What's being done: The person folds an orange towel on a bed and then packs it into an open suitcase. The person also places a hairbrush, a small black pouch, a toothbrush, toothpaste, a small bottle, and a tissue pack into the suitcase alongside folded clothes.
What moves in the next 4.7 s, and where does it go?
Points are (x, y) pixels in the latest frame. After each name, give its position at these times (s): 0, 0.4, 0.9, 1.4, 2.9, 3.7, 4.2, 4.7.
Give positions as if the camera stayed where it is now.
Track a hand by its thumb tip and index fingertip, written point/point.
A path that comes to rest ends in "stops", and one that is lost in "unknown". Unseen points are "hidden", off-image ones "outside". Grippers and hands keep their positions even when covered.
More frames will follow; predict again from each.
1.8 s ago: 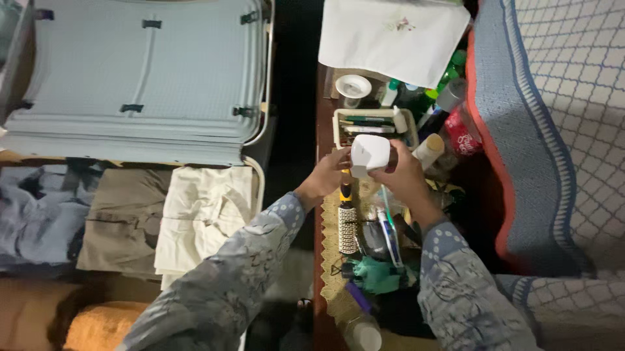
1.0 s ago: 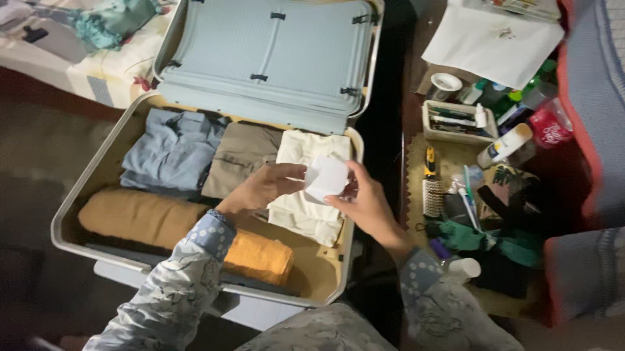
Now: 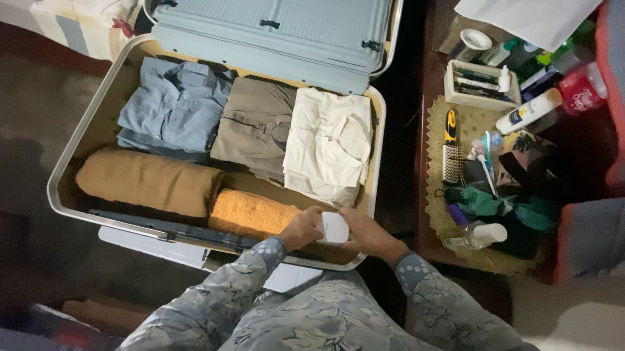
white square container: (334, 227) (333, 235) (333, 233) (333, 234) hidden hidden hidden (327, 241)
round hairbrush with yellow and black handle: (451, 146) (451, 146) (451, 146) (451, 146) (451, 145) (456, 135) (451, 118) (314, 150)
left hand: (320, 233)/(321, 210) (320, 242)/(322, 218) (320, 237)/(319, 223) (323, 241)/(322, 227) (436, 170)/(430, 157) (446, 168)/(447, 165) (445, 148)/(451, 134) (281, 137)/(282, 132)
right hand: (339, 245)/(337, 211) (343, 254)/(337, 226) (344, 252)/(339, 236) (344, 244)/(342, 235) (445, 167)/(451, 159) (456, 163)/(470, 141) (452, 154)/(468, 124) (338, 177)/(340, 146)

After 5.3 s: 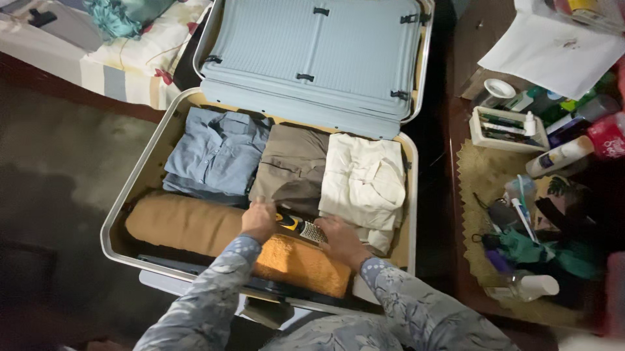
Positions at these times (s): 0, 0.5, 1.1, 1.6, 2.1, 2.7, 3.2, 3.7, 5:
small dark gray bottle: (501, 213) (501, 213) (501, 213) (501, 213) (501, 213) (497, 208) (522, 196) (500, 190) (343, 241)
left hand: (272, 214)/(272, 210) (290, 233)/(288, 229) (305, 230)/(304, 224) (412, 226)/(414, 219) (489, 216)/(491, 210) (490, 213)/(492, 214) (499, 202)/(501, 192) (477, 183)/(469, 180) (334, 236)/(329, 228)
right hand: (321, 244)/(318, 222) (311, 244)/(307, 218) (334, 241)/(336, 229) (418, 229)/(419, 221) (517, 226)/(519, 217) (503, 221)/(508, 214) (516, 207)/(526, 189) (492, 202)/(495, 176) (355, 245)/(354, 238)

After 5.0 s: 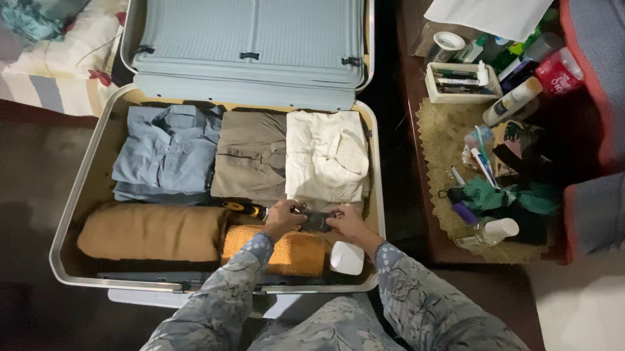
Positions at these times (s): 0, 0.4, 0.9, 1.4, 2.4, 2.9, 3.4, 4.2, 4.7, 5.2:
small dark gray bottle: (314, 220) (323, 223) (271, 211) (252, 217) stops
folded green and black umbrella: (508, 198) (508, 198) (508, 198) (508, 198) (508, 198) (508, 198) (512, 195) (512, 189) (476, 161) (329, 147)
left hand: (305, 217)/(300, 210) (312, 221)/(308, 216) (256, 206)/(254, 200) (237, 207)/(237, 207) (383, 185)/(388, 176) (475, 201)/(477, 185) (474, 203)/(480, 182) (484, 181)/(482, 171) (436, 151)/(442, 134) (273, 148)/(275, 117)
right hand: (328, 222)/(327, 215) (333, 225)/(334, 220) (288, 214)/(290, 209) (259, 220)/(263, 214) (387, 187)/(388, 183) (523, 196)/(522, 194) (507, 202)/(510, 196) (559, 203)/(563, 207) (542, 155)/(540, 145) (396, 145)/(391, 138)

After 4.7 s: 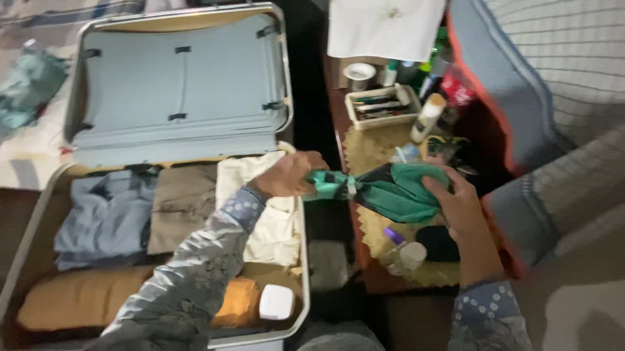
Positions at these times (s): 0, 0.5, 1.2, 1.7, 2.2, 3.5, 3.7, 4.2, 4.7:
folded green and black umbrella: (376, 190) (218, 202) (160, 237) (149, 245) (115, 252) (109, 252) stops
left hand: (319, 189)/(325, 172) (147, 214)/(147, 185) (76, 233)/(94, 229) (97, 250)/(84, 241) (68, 258)/(49, 252) (129, 247)/(122, 243) (188, 245)/(197, 233) (339, 224)/(343, 222) (423, 199)/(423, 204)
right hand: (425, 179)/(429, 166) (275, 191)/(275, 183) (200, 230)/(203, 221) (192, 242)/(202, 229) (161, 255)/(166, 239) (189, 246)/(191, 240) (223, 226)/(225, 222) (364, 209)/(364, 204) (462, 200)/(463, 195)

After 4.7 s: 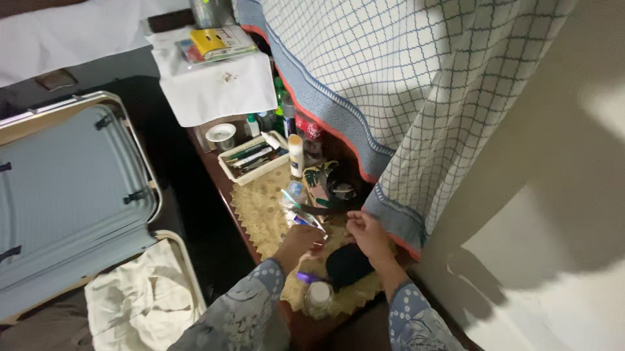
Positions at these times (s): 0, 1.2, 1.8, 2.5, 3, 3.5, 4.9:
coiled black belt: (335, 195) (341, 194) (306, 200) (158, 325) outside outside outside
left hand: (321, 232)/(324, 236) (337, 195)/(333, 202) (285, 188)/(289, 183) (169, 304)/(170, 267) outside outside outside
right hand: (350, 220)/(350, 214) (336, 178)/(335, 176) (317, 181)/(305, 172) (160, 299)/(132, 280) outside outside outside

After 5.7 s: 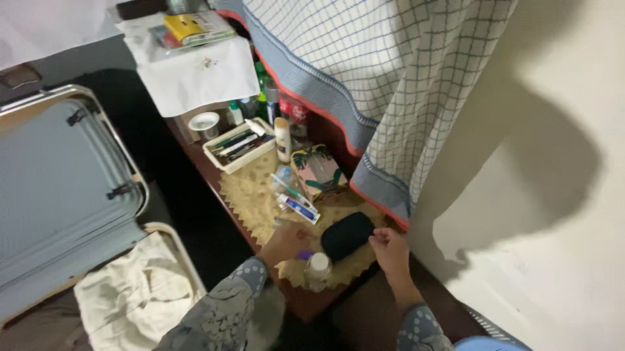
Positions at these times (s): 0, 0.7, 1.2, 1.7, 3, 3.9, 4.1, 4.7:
small black pouch: (347, 236) (345, 238) (348, 233) (341, 204) (131, 341) (164, 343) (165, 346) (159, 342)
left hand: (307, 241)/(307, 236) (329, 249)/(318, 237) (331, 236)/(323, 223) (320, 211)/(317, 187) outside/(93, 344) outside/(142, 338) outside/(143, 344) (150, 348)/(140, 339)
right hand: (371, 236)/(376, 232) (360, 231)/(373, 224) (361, 228)/(376, 227) (360, 207)/(378, 203) (165, 321)/(181, 298) (174, 337)/(185, 309) (176, 339)/(184, 314) (174, 340)/(177, 317)

